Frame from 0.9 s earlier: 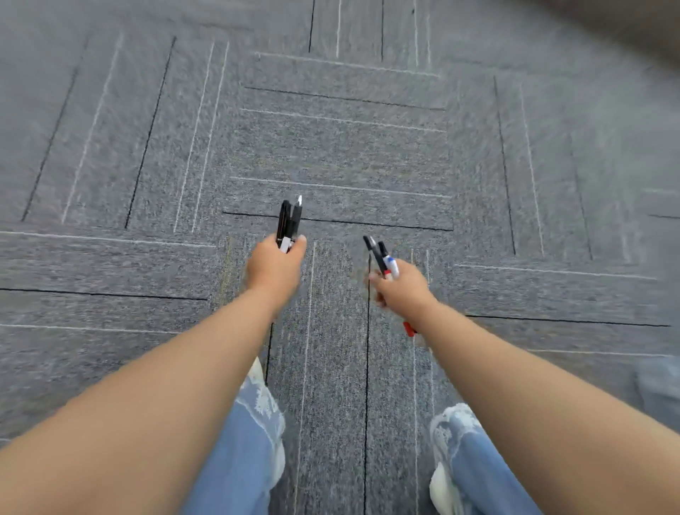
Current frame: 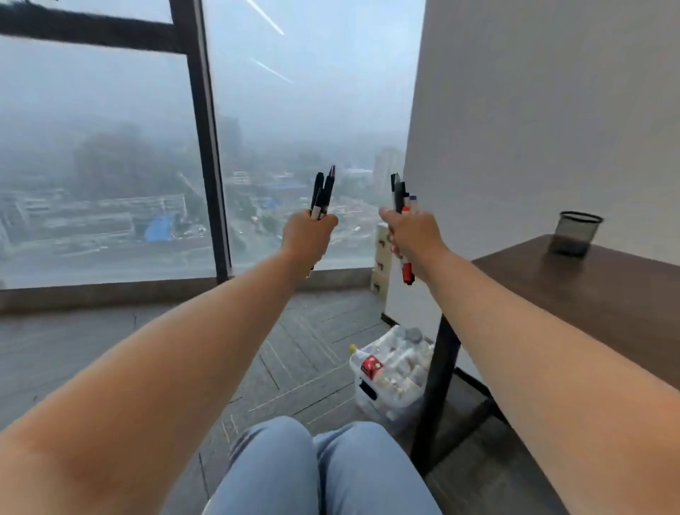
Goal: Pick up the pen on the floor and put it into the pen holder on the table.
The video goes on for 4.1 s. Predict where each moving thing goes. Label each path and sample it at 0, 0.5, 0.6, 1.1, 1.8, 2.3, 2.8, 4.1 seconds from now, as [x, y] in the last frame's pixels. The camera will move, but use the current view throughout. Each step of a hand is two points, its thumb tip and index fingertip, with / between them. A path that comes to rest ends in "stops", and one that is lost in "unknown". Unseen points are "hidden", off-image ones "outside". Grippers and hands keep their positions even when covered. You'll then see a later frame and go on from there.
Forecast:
bunch of black pens: [318, 212] [461, 202] [484, 202] [554, 204] [541, 183] [542, 190] [581, 189] [587, 213]
bunch of red, blue and black markers: [404, 228] [600, 227] [601, 228] [642, 219] [611, 173] [590, 213] [586, 225] [586, 225]
left hand: [330, 221]/[325, 228] [478, 204]/[472, 211] [503, 206]/[495, 211] [568, 206]/[561, 209] [553, 181]/[549, 183] [554, 186]/[551, 190] [596, 177]/[591, 182] [573, 220]/[570, 216]
right hand: [381, 209]/[389, 226] [565, 203]/[575, 220] [573, 206]/[581, 226] [625, 201]/[629, 217] [606, 162]/[599, 177] [585, 187]/[583, 203] [633, 196]/[619, 208] [617, 229]/[615, 226]

